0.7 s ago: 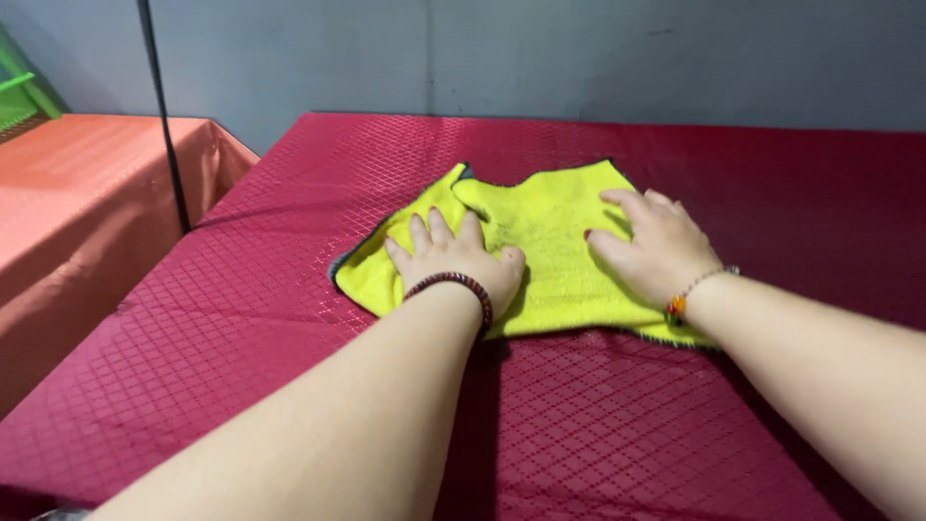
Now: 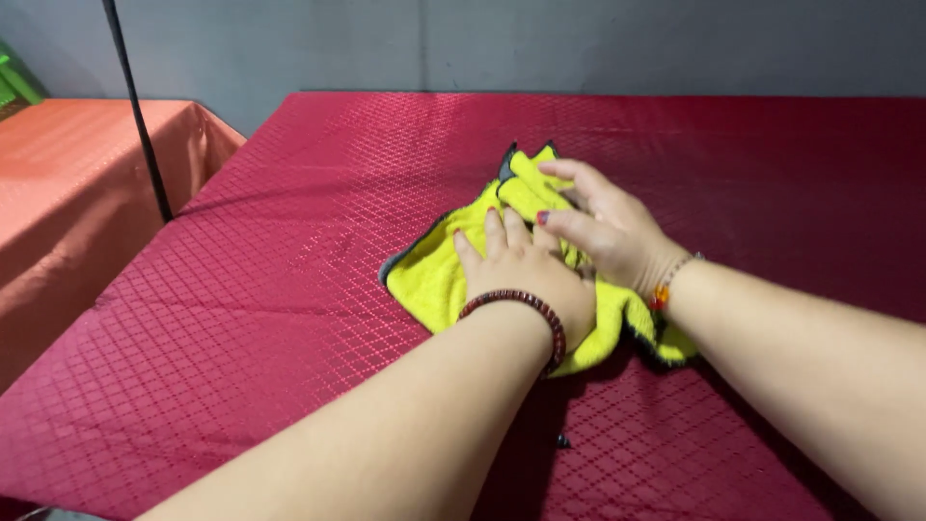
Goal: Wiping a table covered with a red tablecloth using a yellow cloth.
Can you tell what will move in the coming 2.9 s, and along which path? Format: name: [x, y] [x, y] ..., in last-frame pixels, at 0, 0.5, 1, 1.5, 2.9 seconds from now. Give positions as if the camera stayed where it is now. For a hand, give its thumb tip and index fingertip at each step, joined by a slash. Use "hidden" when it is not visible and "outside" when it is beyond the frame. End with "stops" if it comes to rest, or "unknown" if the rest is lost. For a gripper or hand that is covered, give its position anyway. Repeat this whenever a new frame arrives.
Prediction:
yellow cloth with dark trim: [538, 263] [537, 195] [528, 209] [548, 267] [531, 217]
left hand: [584, 267]/[535, 212] [588, 208]/[540, 159] [503, 201]/[449, 162] [550, 269]/[494, 221] [511, 214]/[465, 177]
right hand: [547, 220]/[539, 171] [553, 152]/[563, 112] [582, 177]/[605, 137] [582, 236]/[600, 188] [589, 183]/[613, 139]

